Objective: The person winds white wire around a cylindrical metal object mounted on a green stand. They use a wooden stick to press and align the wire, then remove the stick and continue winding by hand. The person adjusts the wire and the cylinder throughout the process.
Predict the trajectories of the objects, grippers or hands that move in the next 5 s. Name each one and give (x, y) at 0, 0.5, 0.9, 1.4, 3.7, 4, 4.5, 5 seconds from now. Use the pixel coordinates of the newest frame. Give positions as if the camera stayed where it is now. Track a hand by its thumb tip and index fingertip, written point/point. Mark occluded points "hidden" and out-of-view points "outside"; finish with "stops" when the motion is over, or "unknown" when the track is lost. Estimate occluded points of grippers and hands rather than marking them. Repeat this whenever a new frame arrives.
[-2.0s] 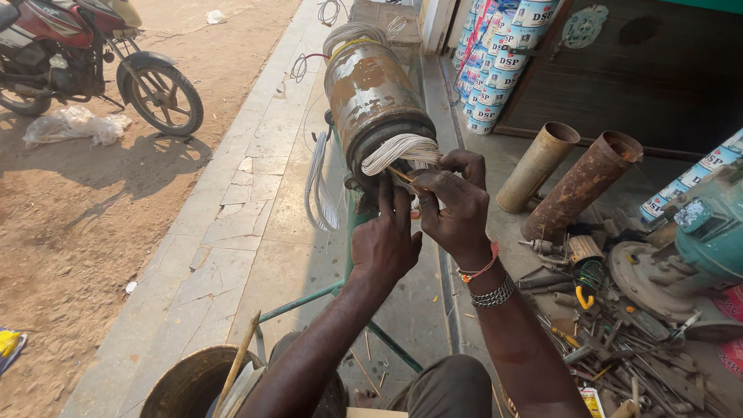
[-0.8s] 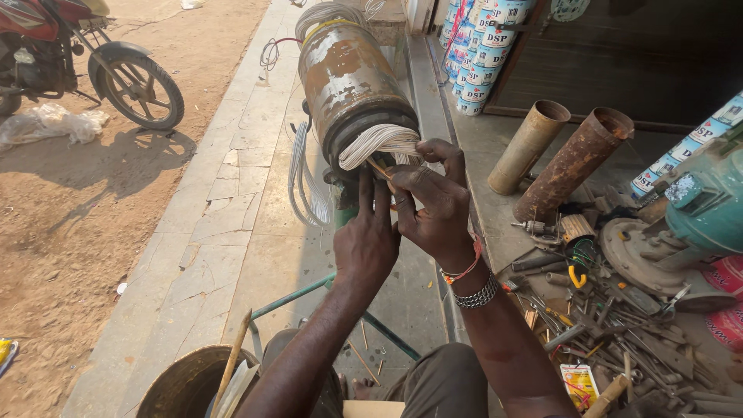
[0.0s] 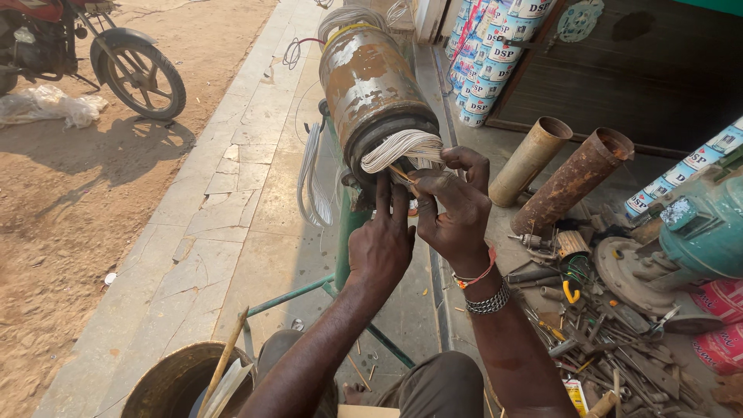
rusty cylindrical motor stator with white wire windings: (375, 95) (375, 95) (375, 95) (375, 95) (375, 95) (375, 95) (369, 107) (366, 115)
short thin wooden stick: (403, 175) (404, 175) (402, 176) (396, 182) hidden (424, 402) hidden hidden
long thin wooden stick: hidden hidden hidden hidden hidden outside (594, 353) (571, 329)
left hand: (414, 232)/(394, 179) (414, 232)/(393, 180) (414, 234)/(392, 180) (410, 234)/(395, 178) (407, 236)/(396, 186) (407, 241)/(397, 187) (440, 226)/(418, 176) (465, 253)/(463, 230)
right hand: (416, 184)/(415, 182) (417, 181)/(418, 181) (423, 182)/(414, 181) (419, 192)/(414, 185) outside outside (556, 376)/(534, 359) (553, 334)/(538, 316)

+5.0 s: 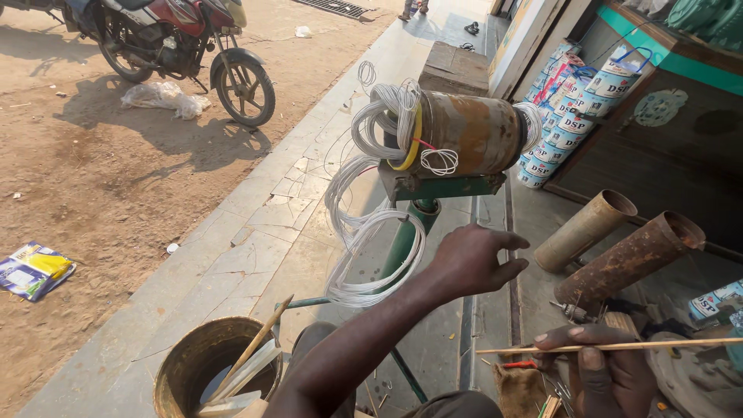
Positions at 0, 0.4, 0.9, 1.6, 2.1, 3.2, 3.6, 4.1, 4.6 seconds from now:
rusty cylindrical motor stator with white wire windings: (462, 134) (465, 128) (466, 127) (488, 123) stops
long thin wooden stick: (609, 346) (621, 220) (549, 171) (610, 274) (528, 233) (484, 273) (470, 273) (475, 271) (479, 264)
left hand: (520, 267)/(522, 248) (395, 238)/(401, 235) (473, 255)/(457, 245) (463, 254)/(453, 242) (472, 259)/(450, 249) (458, 219)/(454, 213) (465, 195)/(446, 168) (466, 200)/(442, 190) (477, 203)/(442, 180)
right hand: (592, 348)/(579, 331) (570, 238)/(556, 234) (512, 182)/(505, 183) (544, 229)/(552, 227) (505, 208)/(505, 198) (481, 233)/(479, 216) (473, 232)/(473, 219) (467, 223)/(467, 219) outside/(443, 409)

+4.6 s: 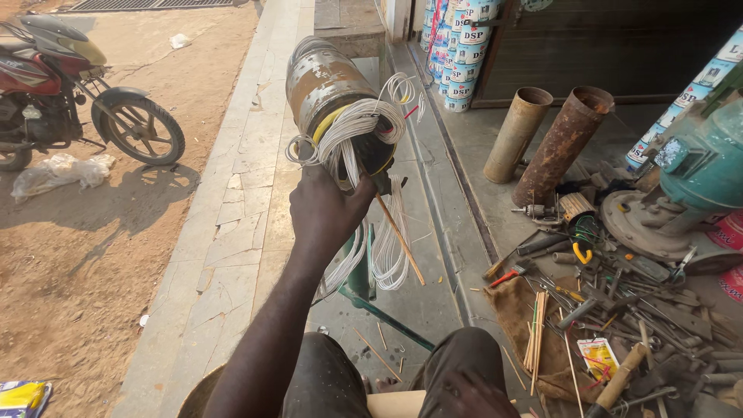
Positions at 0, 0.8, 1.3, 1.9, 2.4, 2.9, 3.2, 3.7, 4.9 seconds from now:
long thin wooden stick: (398, 236) (394, 246) (396, 251) (387, 233) (390, 242) (394, 234) (391, 235) (398, 235) (399, 218)
thick wooden club mallet: hidden (501, 373) (467, 393) (425, 282) (428, 273) (423, 289) (460, 339) (464, 293) (490, 346)
left hand: (371, 179)/(331, 169) (376, 220)/(384, 213) (379, 222)/(382, 219) (380, 223)/(384, 218) (378, 220)/(387, 215) (378, 217)/(388, 211) (378, 211)/(383, 208) (393, 215)/(391, 205) (396, 198)/(393, 199)
right hand: (431, 398)/(424, 377) (461, 404)/(458, 369) (416, 353)/(435, 330) (432, 329)/(443, 310) (426, 312)/(436, 289) (419, 306)/(431, 291) (422, 320)/(433, 294) (421, 297)/(435, 269) (422, 307)/(438, 287)

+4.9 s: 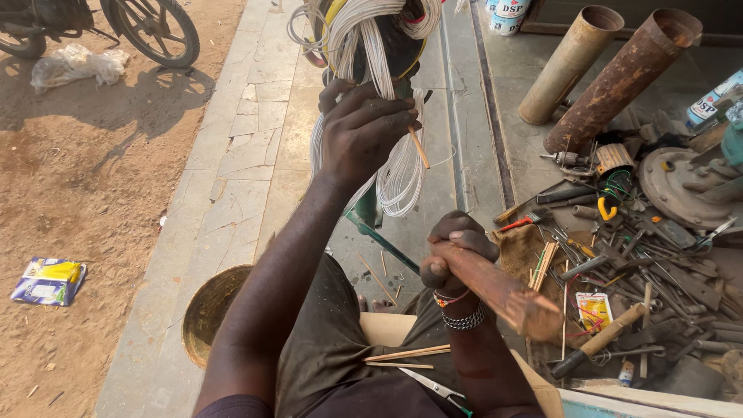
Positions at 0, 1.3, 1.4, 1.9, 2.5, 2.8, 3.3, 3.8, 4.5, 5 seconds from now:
long thin wooden stick: (417, 144) (413, 127) (418, 142) (412, 141) (403, 140) (406, 130) hidden hidden (385, 111) (385, 111)
thick wooden club mallet: (497, 290) (427, 165) (454, 233) (425, 156) (480, 264) (430, 183) (419, 130) (414, 134) (403, 193) (332, 401)
left hand: (415, 119)/(411, 119) (413, 117)/(412, 118) (413, 118)/(411, 115) (408, 118)/(407, 118) (402, 124)/(401, 122) (403, 119)/(402, 122) (407, 112)/(402, 120) (404, 107)/(402, 116) (387, 117)/(389, 118) (378, 61)/(287, 15)
right hand: (429, 242)/(449, 224) (399, 200)/(416, 183) (397, 213)/(415, 195) (409, 208)/(423, 196) (401, 212)/(418, 199) (390, 194)/(407, 181) (394, 188)/(412, 173) (392, 184)/(408, 166) (397, 227)/(408, 207) (356, 414)/(356, 386)

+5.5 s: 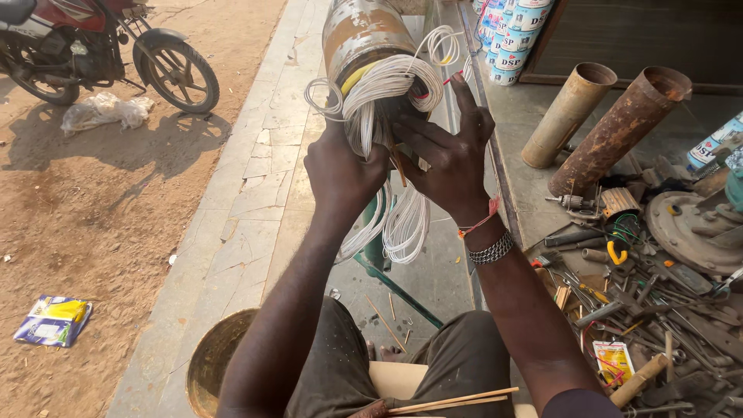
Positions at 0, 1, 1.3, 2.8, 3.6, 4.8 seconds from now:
rusty cylindrical motor stator with white wire windings: (371, 56) (354, 55) (372, 63) (349, 58) (369, 52) (365, 66)
long thin wooden stick: (399, 170) (467, 143) hidden hidden hidden hidden
left hand: (376, 141)/(353, 106) (389, 144)/(349, 107) (380, 151)/(348, 110) (367, 125)/(347, 65) (394, 157)/(393, 143) (373, 166)/(377, 159)
right hand: (400, 147)/(399, 125) (434, 155)/(436, 150) outside/(453, 408) (384, 136)/(383, 103) (399, 161)/(399, 147) (400, 163)/(391, 157)

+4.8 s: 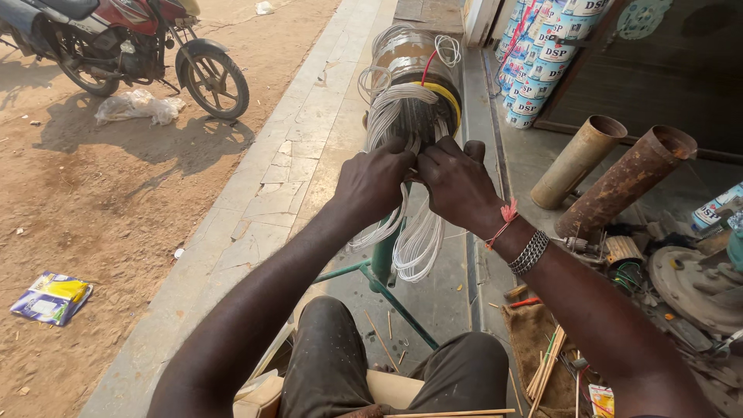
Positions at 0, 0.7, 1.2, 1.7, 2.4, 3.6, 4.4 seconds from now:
rusty cylindrical motor stator with white wire windings: (412, 84) (404, 79) (422, 77) (426, 85) (429, 79) (421, 81) (414, 78)
left hand: (402, 176)/(406, 171) (398, 173)/(389, 161) (403, 168)/(409, 148) (431, 179)/(442, 159) (303, 149)/(309, 126) (434, 170)/(433, 163) (433, 169)/(437, 163)
right hand: (427, 177)/(419, 171) (420, 177)/(419, 161) (421, 171)/(422, 155) (445, 179)/(448, 171) (506, 127)/(505, 114) (433, 188)/(448, 173) (438, 182)/(446, 172)

